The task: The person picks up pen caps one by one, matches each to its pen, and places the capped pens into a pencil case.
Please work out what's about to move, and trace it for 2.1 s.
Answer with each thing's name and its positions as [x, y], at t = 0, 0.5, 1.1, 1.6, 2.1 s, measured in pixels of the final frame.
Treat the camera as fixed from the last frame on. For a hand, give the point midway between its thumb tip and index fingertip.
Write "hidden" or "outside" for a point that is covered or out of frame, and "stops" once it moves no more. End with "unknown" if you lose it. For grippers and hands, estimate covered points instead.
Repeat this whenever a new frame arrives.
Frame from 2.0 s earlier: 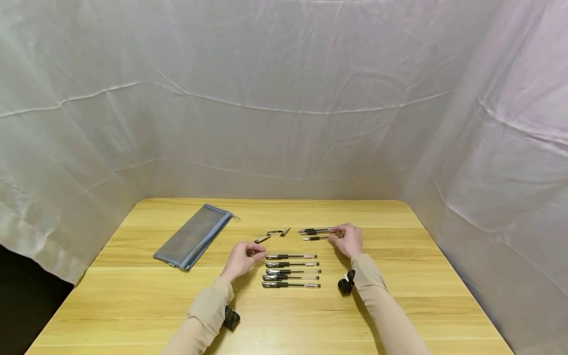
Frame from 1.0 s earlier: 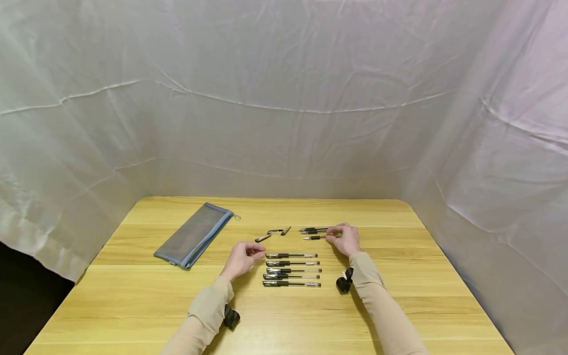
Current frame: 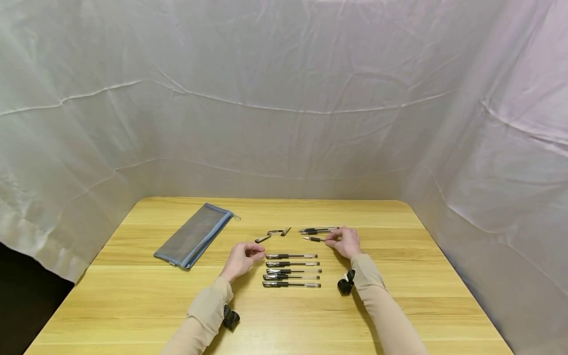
left hand: [266, 254] [260, 246] [260, 237] stops

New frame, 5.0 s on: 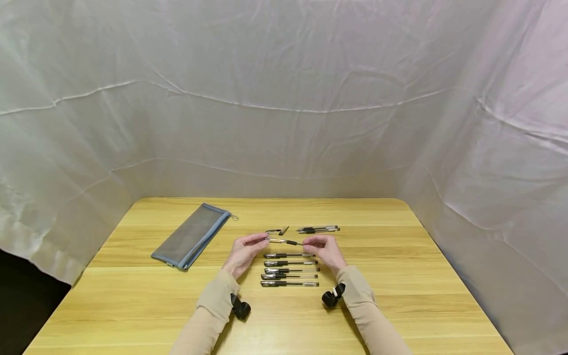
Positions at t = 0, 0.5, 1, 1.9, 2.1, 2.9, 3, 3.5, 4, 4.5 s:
black gel pen: [303, 245] [300, 244] [297, 245] [296, 245] [294, 243] [291, 245] stops
right hand: [305, 246] [303, 246] [302, 246] [301, 245] [303, 245] [310, 245] [310, 246] [311, 246] [317, 238] [323, 230]

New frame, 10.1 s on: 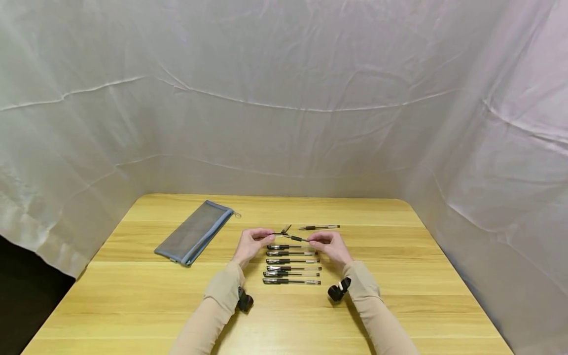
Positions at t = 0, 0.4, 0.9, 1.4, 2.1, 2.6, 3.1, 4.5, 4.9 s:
black gel pen: [307, 241] [305, 242] [304, 240] [303, 240] [303, 239] [303, 239] [303, 237] [294, 240] [293, 241]

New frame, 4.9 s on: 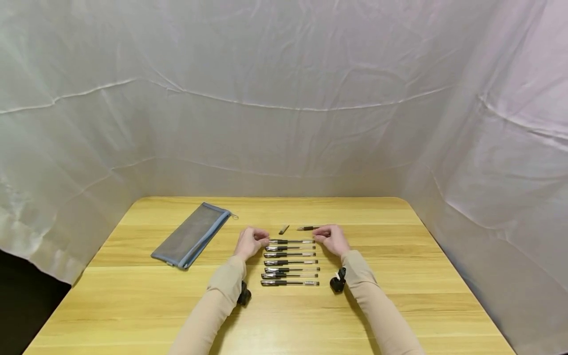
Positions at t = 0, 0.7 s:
right hand: [315, 235] [328, 223]

